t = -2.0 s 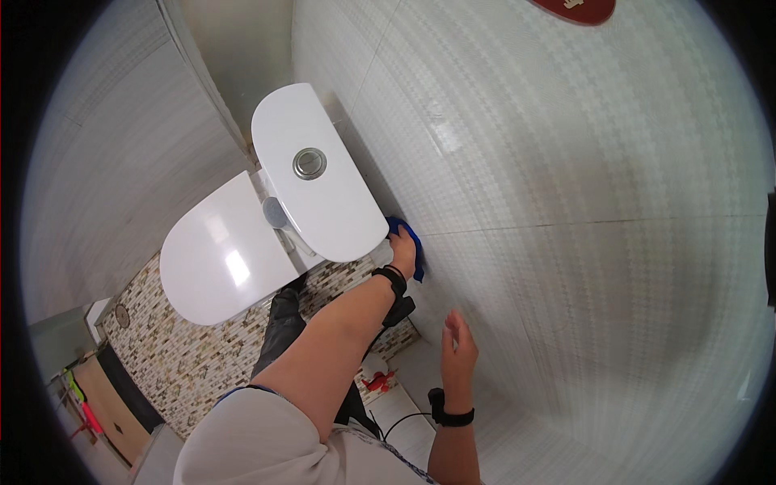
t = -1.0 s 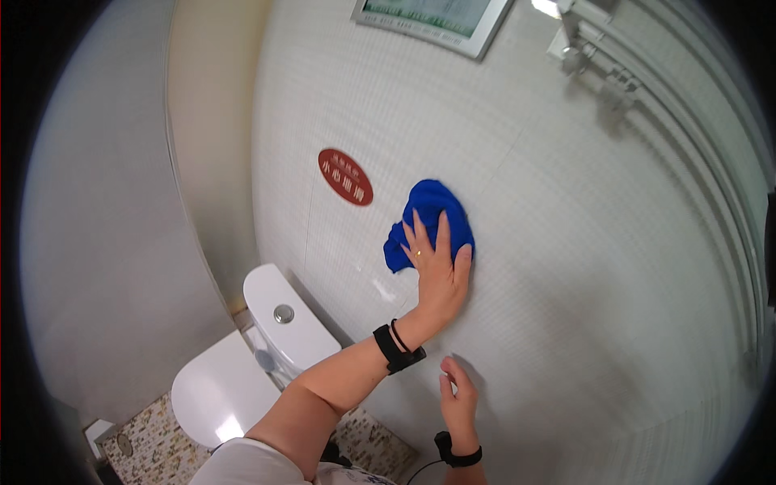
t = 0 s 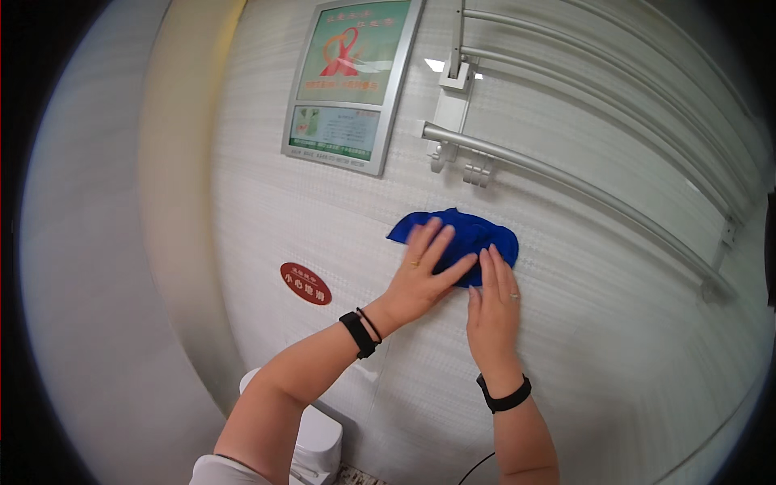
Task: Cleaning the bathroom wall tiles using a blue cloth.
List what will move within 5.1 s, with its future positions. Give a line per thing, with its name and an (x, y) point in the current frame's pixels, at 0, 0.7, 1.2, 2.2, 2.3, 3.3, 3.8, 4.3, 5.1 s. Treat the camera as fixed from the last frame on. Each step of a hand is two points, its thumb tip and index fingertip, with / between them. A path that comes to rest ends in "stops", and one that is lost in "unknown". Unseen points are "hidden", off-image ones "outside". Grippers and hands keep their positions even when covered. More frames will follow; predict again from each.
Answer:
blue cloth: (461, 242) (501, 200) (506, 290) (563, 267) (561, 273) (614, 267) (632, 285) (659, 273) (683, 283)
left hand: (459, 284)/(481, 261) (512, 250)/(517, 208) (491, 322)/(519, 304) (550, 302)/(578, 275) (548, 309)/(576, 283) (604, 302)/(628, 276) (620, 318)/(647, 294) (650, 307)/(673, 284) (681, 317)/(698, 292)
right hand: (476, 290)/(487, 253) (521, 240)/(525, 200) (509, 330)/(527, 298) (559, 307)/(584, 272) (557, 314)/(583, 279) (613, 306)/(635, 275) (627, 322)/(652, 293) (656, 309)/(677, 283) (689, 308)/(703, 288)

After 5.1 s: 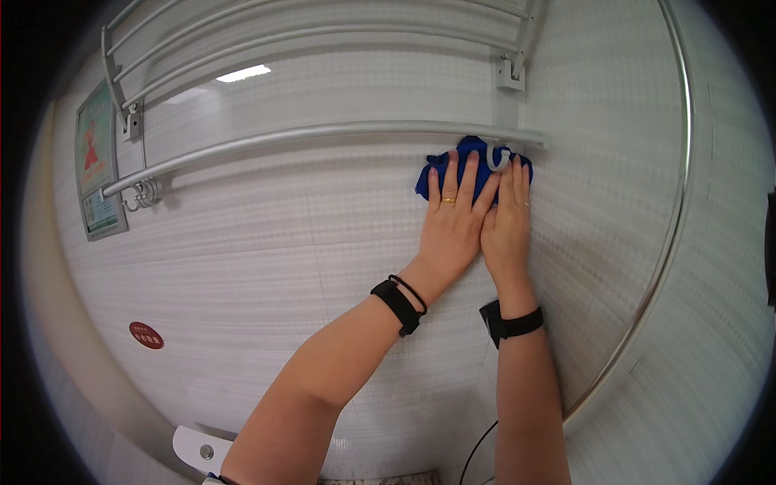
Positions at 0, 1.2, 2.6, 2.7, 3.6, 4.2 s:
blue cloth: (473, 171) (460, 299) (371, 249) (362, 230) (341, 323) (293, 274)
left hand: (493, 211)/(501, 172) (462, 331)/(474, 304) (405, 276)/(413, 239) (397, 255)/(407, 218) (383, 339)/(369, 312) (339, 292)/(324, 260)
right hand: (499, 196)/(513, 164) (472, 326)/(485, 298) (433, 297)/(446, 258) (435, 299)/(455, 264) (415, 308)/(433, 276) (364, 313)/(377, 280)

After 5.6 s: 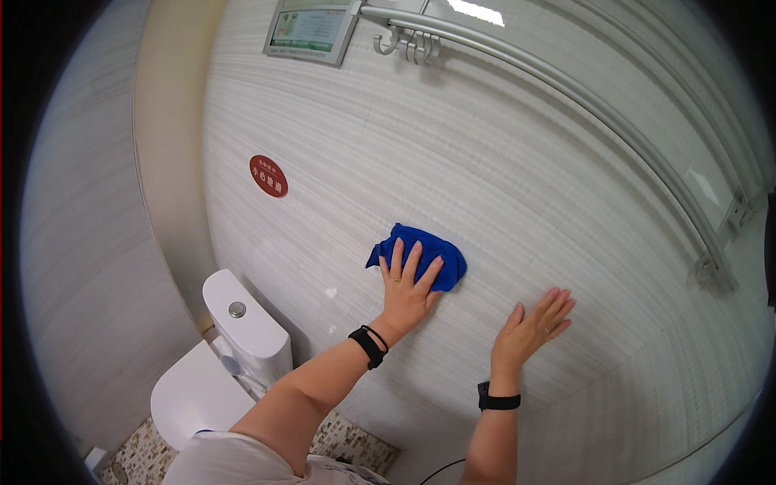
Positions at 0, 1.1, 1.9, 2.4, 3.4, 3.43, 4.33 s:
blue cloth: (420, 257) (396, 229) (361, 244) (345, 286) (385, 307) (386, 307) (421, 328)
left hand: (440, 287)/(445, 260) (421, 263)/(424, 230) (382, 272)/(383, 248) (358, 313)/(361, 289) (386, 333)/(409, 323) (388, 331)/(410, 321) (419, 349)/(445, 346)
right hand: (525, 303)/(562, 288) (453, 279)/(486, 257) (453, 276)/(490, 257) (458, 284)/(491, 260) (474, 353)/(511, 352) (474, 354)/(511, 352) (473, 366)/(507, 364)

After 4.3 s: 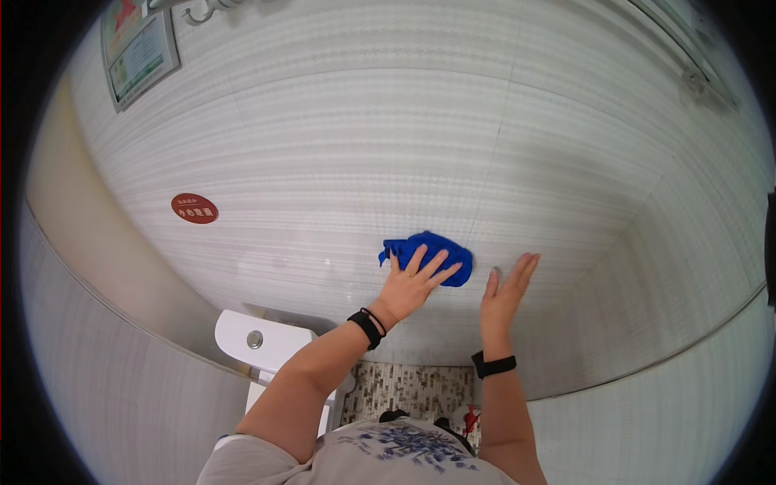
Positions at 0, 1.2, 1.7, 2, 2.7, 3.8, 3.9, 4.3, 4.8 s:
blue cloth: (429, 258) (481, 264) (545, 175) (538, 235) (588, 180) (521, 303) (521, 302) (537, 246) (496, 301)
left hand: (438, 279)/(462, 265) (481, 284)/(512, 274) (550, 209)/(583, 189) (533, 257)/(568, 246) (584, 209)/(621, 195) (514, 317)/(534, 312) (516, 316)/(538, 309) (530, 264)/(565, 254) (487, 315)/(515, 311)
right hand: (500, 271)/(534, 253) (516, 288)/(546, 265) (532, 288)/(560, 270) (530, 293)/(555, 273) (555, 312)/(565, 296) (542, 346)/(545, 332) (543, 344)/(545, 331) (536, 328)/(539, 313) (541, 325)/(543, 311)

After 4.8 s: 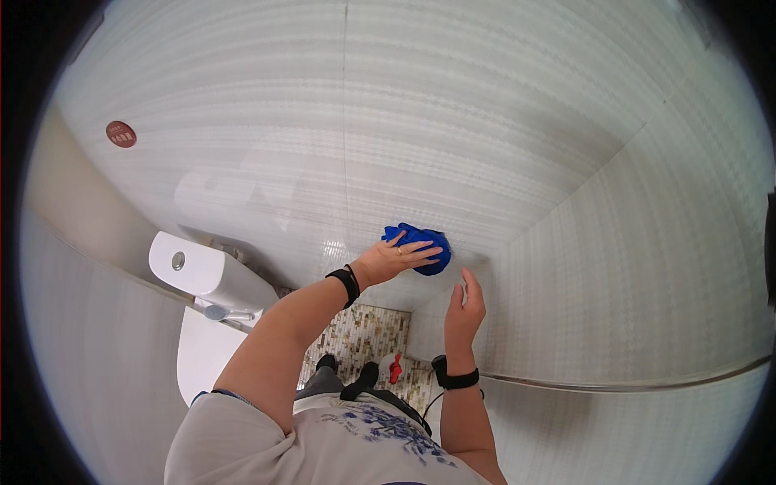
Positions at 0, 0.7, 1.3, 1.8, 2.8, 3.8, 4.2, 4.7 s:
blue cloth: (421, 246) (408, 232) (396, 210) (369, 236) (328, 229) (301, 225) (276, 196) (280, 214)
left hand: (409, 260)/(441, 262) (402, 247)/(436, 246) (392, 232)/(427, 227) (373, 252)/(397, 246) (359, 224)/(324, 223) (324, 218)/(296, 225) (304, 190)/(271, 189) (304, 210)/(277, 212)
right hand: (464, 285)/(470, 270) (464, 265)/(467, 248) (449, 261)/(448, 245) (434, 260)/(432, 245) (411, 240)/(406, 224) (377, 214)/(370, 197) (376, 213)/(369, 196) (348, 218)/(342, 202)

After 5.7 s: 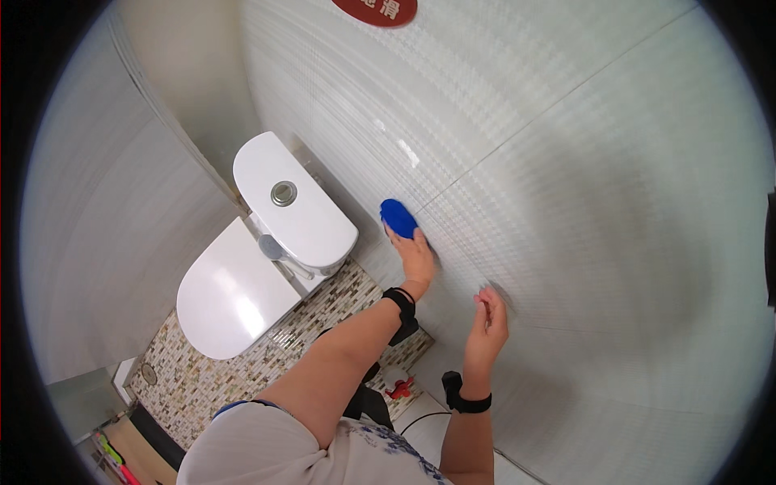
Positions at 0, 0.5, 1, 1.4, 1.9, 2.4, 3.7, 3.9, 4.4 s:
blue cloth: (400, 221) (389, 183) (372, 212) (415, 187) (394, 209) (365, 197) (423, 234) (434, 233) (483, 242)
left hand: (423, 230)/(392, 219) (406, 186)/(380, 182) (374, 202)/(368, 205) (433, 201)/(403, 176) (411, 224)/(395, 202) (378, 207)/(358, 195) (434, 253)/(439, 245) (442, 249)/(452, 246) (488, 261)/(504, 266)
right hand: (488, 304)/(492, 290) (485, 317)/(488, 304) (464, 341)/(462, 333) (489, 335)/(493, 325) (459, 303)/(464, 293) (444, 293)/(447, 286) (446, 295)/(450, 289) (446, 297)/(449, 292) (450, 302)/(454, 295)

